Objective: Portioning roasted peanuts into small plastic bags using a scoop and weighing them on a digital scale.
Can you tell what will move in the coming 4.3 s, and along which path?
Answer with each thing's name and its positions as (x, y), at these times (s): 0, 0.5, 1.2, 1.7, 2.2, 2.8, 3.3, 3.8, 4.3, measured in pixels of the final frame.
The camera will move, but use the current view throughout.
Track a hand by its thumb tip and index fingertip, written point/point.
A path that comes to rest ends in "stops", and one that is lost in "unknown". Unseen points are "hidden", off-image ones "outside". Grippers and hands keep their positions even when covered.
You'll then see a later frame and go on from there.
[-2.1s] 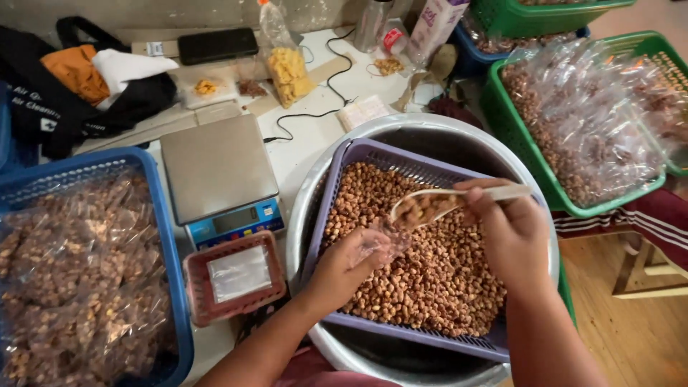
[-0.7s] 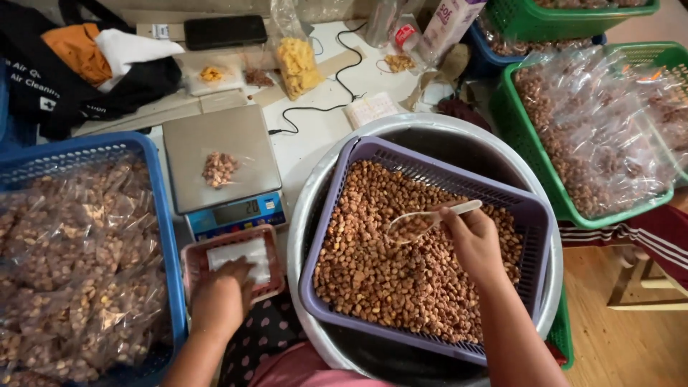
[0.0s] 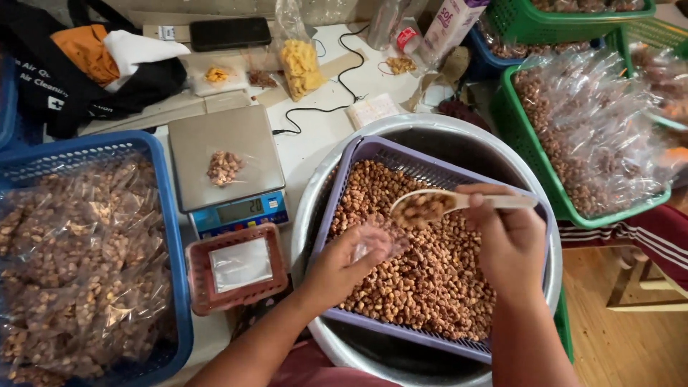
white plastic spoon with orange flower print: (454, 202) (454, 205) (490, 247) (478, 258) (487, 263) (486, 263) (488, 260) (497, 266) (497, 269)
small clear plastic peanut bag: (227, 168) (227, 168) (227, 168) (355, 247) (379, 274) (378, 283) (297, 225) (222, 170) (222, 170)
small clear plastic peanut bag: (381, 239) (389, 247) (279, 188) (205, 149) (205, 149) (205, 149) (205, 149) (361, 217) (386, 265)
left hand: (385, 253)/(387, 239) (402, 265)/(399, 228) (245, 181)/(236, 172) (353, 229)/(363, 209) (376, 241)/(400, 249) (383, 257)/(395, 259) (253, 165)/(216, 141) (343, 203)/(352, 201) (386, 253)/(406, 239)
right hand: (477, 196)/(465, 191) (473, 199)/(463, 193) (509, 244)/(500, 240) (498, 254)/(488, 248) (509, 260)/(498, 255) (504, 259)/(495, 253) (510, 257)/(501, 253) (519, 265)/(510, 259) (519, 267)/(509, 261)

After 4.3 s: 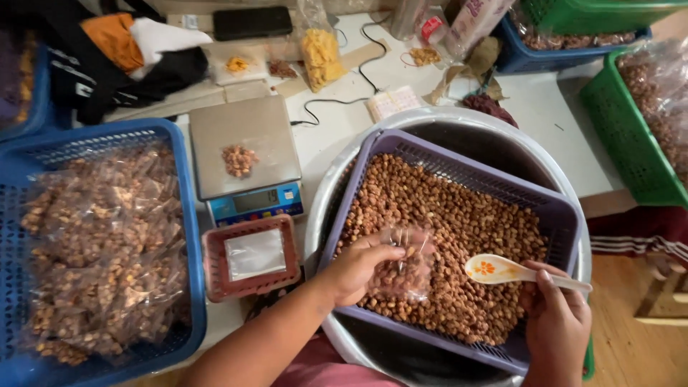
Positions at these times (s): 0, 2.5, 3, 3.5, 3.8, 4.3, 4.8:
white plastic spoon with orange flower print: (518, 273) (491, 277) (502, 266) (473, 249) (514, 233) (508, 213) (441, 235)
small clear plastic peanut bag: hidden hidden hidden (387, 255) (426, 263) (424, 249) (245, 153)
right hand: (543, 273)/(532, 265) (489, 286)/(477, 280) (515, 262)/(501, 270) (491, 243)/(482, 255) (537, 227)/(519, 227) (526, 215)/(514, 208) (439, 230)/(436, 242)

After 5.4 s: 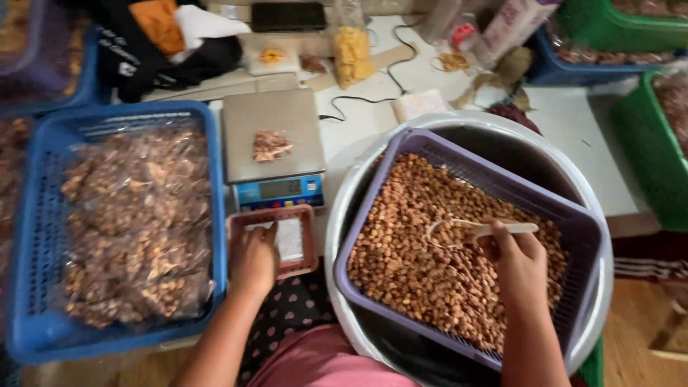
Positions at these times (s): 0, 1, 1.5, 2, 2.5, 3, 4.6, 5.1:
white plastic spoon with orange flower print: (475, 229) (503, 227) (555, 244) (560, 263) (566, 275) (572, 289) hidden (575, 249)
small clear plastic peanut bag: (273, 145) (273, 145) (273, 145) (277, 154) (401, 244) (415, 254) hidden hidden
small clear plastic peanut bag: hidden (437, 249) (365, 162) (279, 135) stops
left hand: (274, 247)/(276, 227) (445, 264)/(449, 241) (368, 158)/(376, 158) (291, 161)/(290, 159) (400, 226)/(407, 208) (416, 234)/(429, 227) (253, 273)/(227, 241) (294, 264)/(301, 241)
right hand: (496, 222)/(487, 226) (525, 242)/(515, 241) (568, 264)/(574, 236) (590, 263)/(579, 261) (593, 275)/(584, 274) (598, 287)/(584, 282) unknown

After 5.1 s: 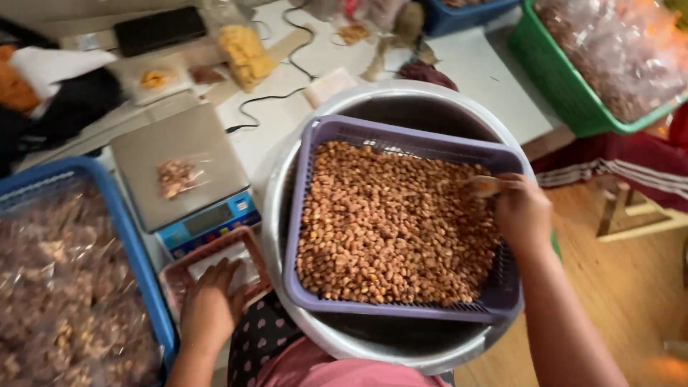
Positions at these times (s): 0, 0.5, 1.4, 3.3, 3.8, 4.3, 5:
white plastic spoon with orange flower print: (489, 186) (433, 228) (404, 214) hidden hidden (476, 192) (419, 209)
small clear plastic peanut bag: hidden hidden (364, 246) (166, 150) stops
left hand: (238, 290)/(239, 264) (233, 276)/(231, 264) (373, 255)/(373, 241) outside outside (7, 331)/outside (206, 284)/(217, 254)
right hand: (512, 194)/(492, 185) (449, 216)/(438, 222) (436, 219)/(418, 225) unknown

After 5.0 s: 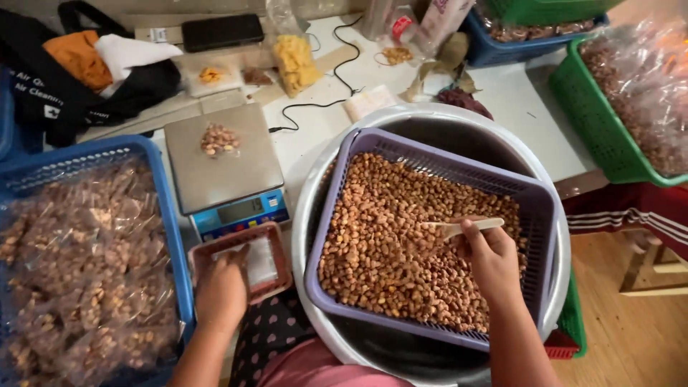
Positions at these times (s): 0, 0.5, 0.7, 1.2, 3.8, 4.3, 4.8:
white plastic spoon with orange flower print: (451, 228) (454, 217) (465, 204) (472, 212) hidden (463, 254) (467, 226)
small clear plastic peanut bag: hidden (367, 253) (385, 240) (381, 237) (217, 173) stops
left hand: (234, 269)/(248, 243) (372, 259)/(376, 259) (394, 257)/(383, 252) (398, 255)/(401, 225) (258, 253)/(245, 252) unknown
right hand: (466, 222)/(454, 226) (471, 205)/(454, 213) (486, 195)/(468, 196) (494, 231)/(480, 223) (485, 295)/(478, 289) (487, 248)/(471, 258) (486, 227)/(469, 227)

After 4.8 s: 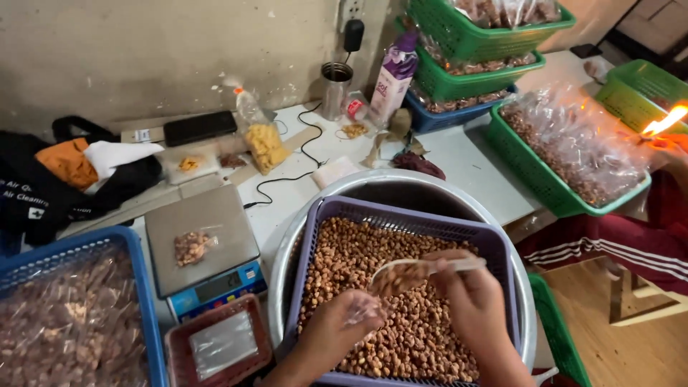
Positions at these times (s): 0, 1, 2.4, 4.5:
small clear plastic peanut bag: (196, 246) hidden (354, 324) hidden
small clear plastic peanut bag: (363, 313) hidden (198, 230) (198, 230)
left hand: (381, 319)/(382, 310) (208, 219)/(212, 213) (347, 305)/(342, 316) (147, 382)/(137, 358)
right hand: (440, 267)/(427, 269) (443, 270)/(440, 266) (441, 271)/(434, 271) (446, 265)/(445, 265)

